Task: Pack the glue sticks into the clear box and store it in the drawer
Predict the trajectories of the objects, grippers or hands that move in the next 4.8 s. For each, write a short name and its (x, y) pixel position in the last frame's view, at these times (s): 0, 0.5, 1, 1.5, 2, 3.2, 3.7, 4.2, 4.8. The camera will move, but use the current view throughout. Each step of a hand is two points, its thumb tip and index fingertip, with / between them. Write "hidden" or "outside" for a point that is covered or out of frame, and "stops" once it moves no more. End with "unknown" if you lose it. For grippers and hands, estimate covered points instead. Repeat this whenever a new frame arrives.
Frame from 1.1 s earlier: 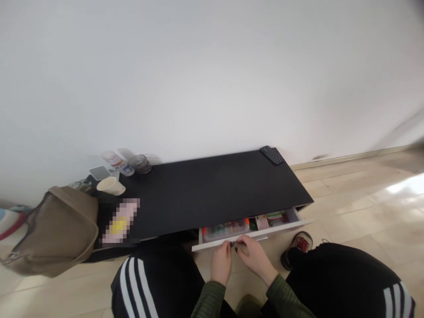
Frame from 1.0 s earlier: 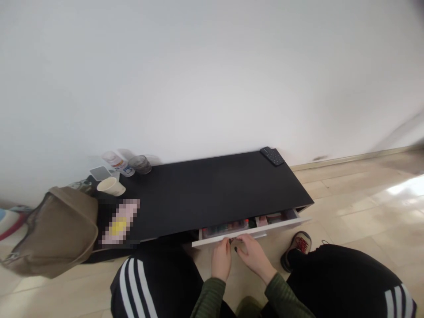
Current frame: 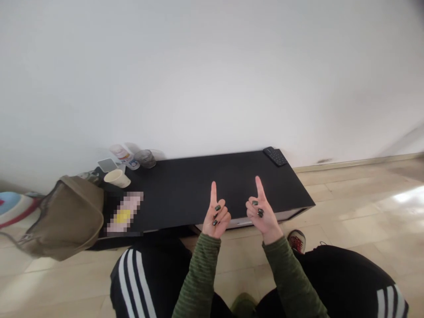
white drawer: (246, 223) (246, 223) (249, 221) (251, 228) (256, 251) hidden (244, 226) stops
clear box with orange latches: hidden hidden hidden hidden (227, 240) (247, 206) (228, 188) (225, 188) (222, 188)
clear lid with orange handle: hidden hidden hidden hidden (227, 235) (246, 199) (228, 182) (230, 180) (234, 177)
left hand: (221, 208)/(216, 184) (227, 217)/(220, 200) (226, 231)/(224, 211) (226, 233)/(224, 214) (252, 284)/(259, 271) unknown
right hand: (254, 205)/(258, 178) (250, 221)/(247, 223) (249, 222)/(252, 225) (248, 239)/(253, 243) (250, 234)/(250, 230) (268, 195)/(269, 192) (248, 177)/(247, 180) unknown

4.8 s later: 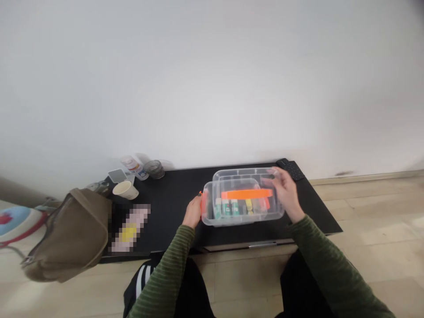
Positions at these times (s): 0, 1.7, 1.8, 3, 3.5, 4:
clear box with orange latches: (234, 206) (215, 195) (213, 194) (206, 193) stops
clear lid with orange handle: (247, 193) (270, 182) stops
green glue stick: hidden hidden (213, 201) (257, 201) (254, 199) (253, 200)
green glue stick: hidden hidden (212, 193) (259, 194) stops
white glue cap: hidden hidden hidden (237, 202) (247, 205) (250, 206)
left hand: (201, 196)/(205, 205) (224, 219)/(219, 223) (221, 215)/(216, 219) (240, 205)/(237, 203) (245, 212)/(246, 202) (241, 207)/(246, 200)

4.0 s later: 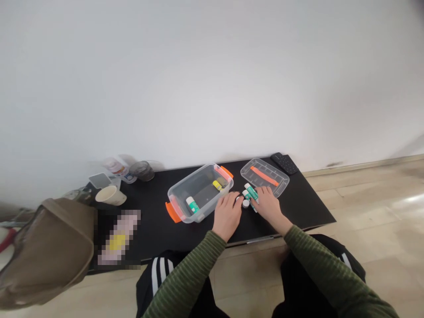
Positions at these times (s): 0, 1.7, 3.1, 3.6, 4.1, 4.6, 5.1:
green glue stick: (193, 205) hidden (281, 200) (261, 188) (259, 195) (256, 191) (256, 191)
yellow glue stick: (221, 183) hidden (278, 183) (261, 179) (259, 184) stops
yellow glue cap: (217, 185) hidden (252, 218) (246, 208) stops
left hand: (237, 206)/(242, 198) (212, 221)/(219, 213) (251, 219)/(247, 217) (246, 214)/(241, 207) (243, 215)/(239, 207) (244, 219)/(238, 207) (242, 220)/(238, 206)

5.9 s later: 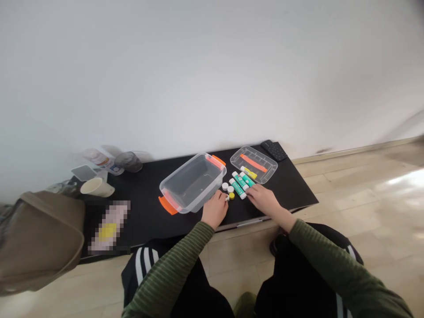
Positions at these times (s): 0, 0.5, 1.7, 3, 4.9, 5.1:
left hand: (226, 201)/(227, 199) (226, 204)/(228, 198) (224, 200)/(223, 195) (228, 198)/(229, 203) (217, 183)/(219, 204) (227, 193)/(225, 201)
right hand: (249, 196)/(247, 197) (241, 188)/(243, 192) (249, 274)/(247, 265) (255, 232)/(251, 229) (249, 185)/(252, 198) (254, 185)/(253, 189)

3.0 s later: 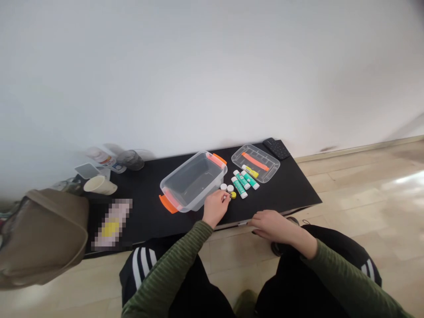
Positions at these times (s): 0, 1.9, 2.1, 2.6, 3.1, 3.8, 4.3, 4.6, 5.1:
green glue stick: (250, 179) (250, 179) (248, 177) (249, 179) (246, 178) (246, 189) stops
white glue cap: (227, 196) (227, 197) (228, 196) (228, 197) (227, 194) (231, 183) (234, 187) stops
left hand: (229, 197)/(229, 202) (217, 182)/(219, 203) (227, 192)/(226, 200) (228, 200)/(227, 196) (228, 198)/(227, 195) (230, 185)/(231, 183) (232, 187)/(232, 184) stops
right hand: (256, 232)/(251, 228) (250, 184)/(252, 198) (255, 184)/(254, 188) (256, 181)/(256, 182) (251, 185)/(255, 184) (253, 198)/(251, 195) (253, 197)/(249, 190) (252, 197)/(248, 191) (248, 198)/(244, 199)

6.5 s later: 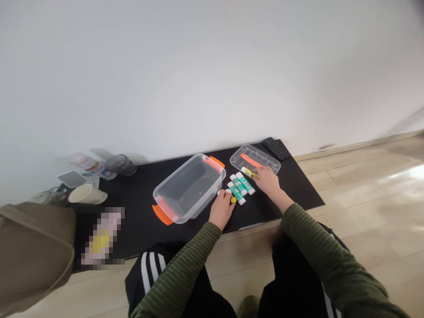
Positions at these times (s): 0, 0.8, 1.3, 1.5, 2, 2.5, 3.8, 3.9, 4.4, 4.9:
green glue stick: (238, 185) (238, 185) (238, 185) (238, 185) (238, 185) (238, 185) (233, 182) (232, 181) (229, 177) (238, 196)
yellow glue stick: (249, 172) (244, 188) (245, 191) (245, 192) (246, 199) (260, 172) stops
yellow glue cap: (233, 200) (227, 188) (232, 190) (232, 190) (235, 194) (254, 167) stops
left hand: (233, 203)/(234, 200) (229, 189)/(228, 188) (233, 192)/(233, 187) (233, 194)/(233, 188) (237, 196)/(236, 190) (224, 198)/(228, 187) (222, 202)/(228, 194) (222, 202)/(228, 193) (229, 194)/(230, 187) (229, 190)/(230, 189)
right hand: (254, 175)/(253, 174) (251, 194)/(248, 188) (252, 195)/(245, 189) (253, 197)/(246, 190) (252, 205)/(245, 200) (263, 177)/(263, 175) (238, 187)/(242, 186) (237, 188)/(242, 187) (243, 183)/(243, 181) (253, 202)/(249, 194)

